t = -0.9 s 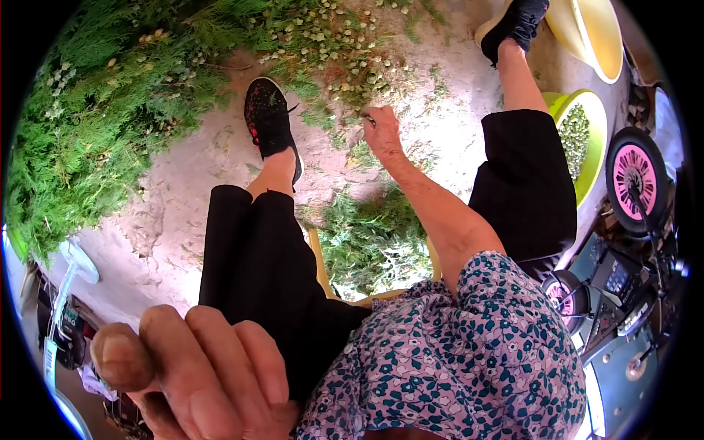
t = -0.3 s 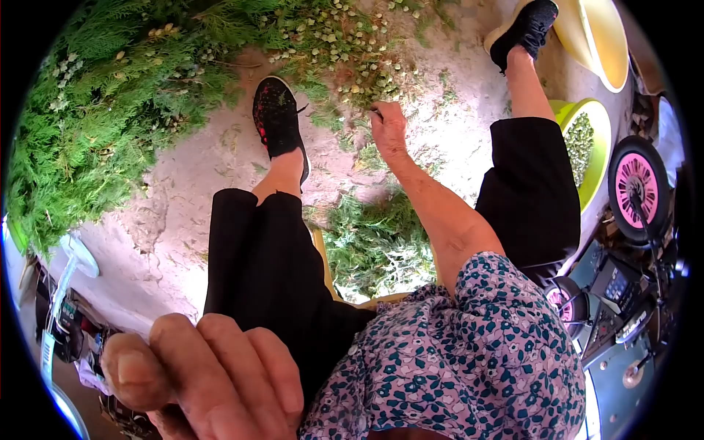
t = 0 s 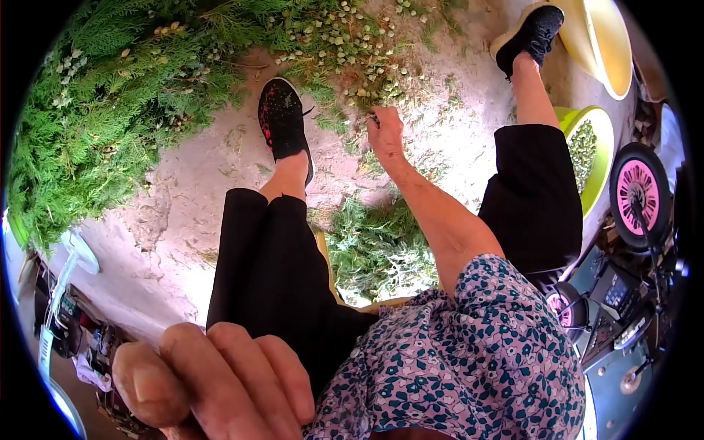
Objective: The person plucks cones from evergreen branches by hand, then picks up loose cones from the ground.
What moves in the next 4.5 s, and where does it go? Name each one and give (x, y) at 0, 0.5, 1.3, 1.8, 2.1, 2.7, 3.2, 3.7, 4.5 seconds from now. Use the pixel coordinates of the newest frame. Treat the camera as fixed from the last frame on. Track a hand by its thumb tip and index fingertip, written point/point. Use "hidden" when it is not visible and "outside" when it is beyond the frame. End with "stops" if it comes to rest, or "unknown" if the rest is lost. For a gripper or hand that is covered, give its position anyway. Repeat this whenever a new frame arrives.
handful of small green cones: (374, 117) (375, 107) (377, 88) (360, 438) outside (417, 405) (435, 370) (428, 362) (442, 373)
left hand: outside/(138, 344) outside/(105, 391) (98, 378)/(79, 214) (100, 395)/(256, 368) outside (385, 402)/(444, 400) (434, 376)/(455, 358) (443, 364)/(450, 346) (423, 395)/(458, 351)
right hand: (368, 119)/(370, 111) (353, 98)/(355, 82) (363, 93)/(366, 81) outside outside (441, 398)/(442, 423) (461, 372)/(493, 375) (478, 353)/(512, 346) (477, 302)/(439, 306)

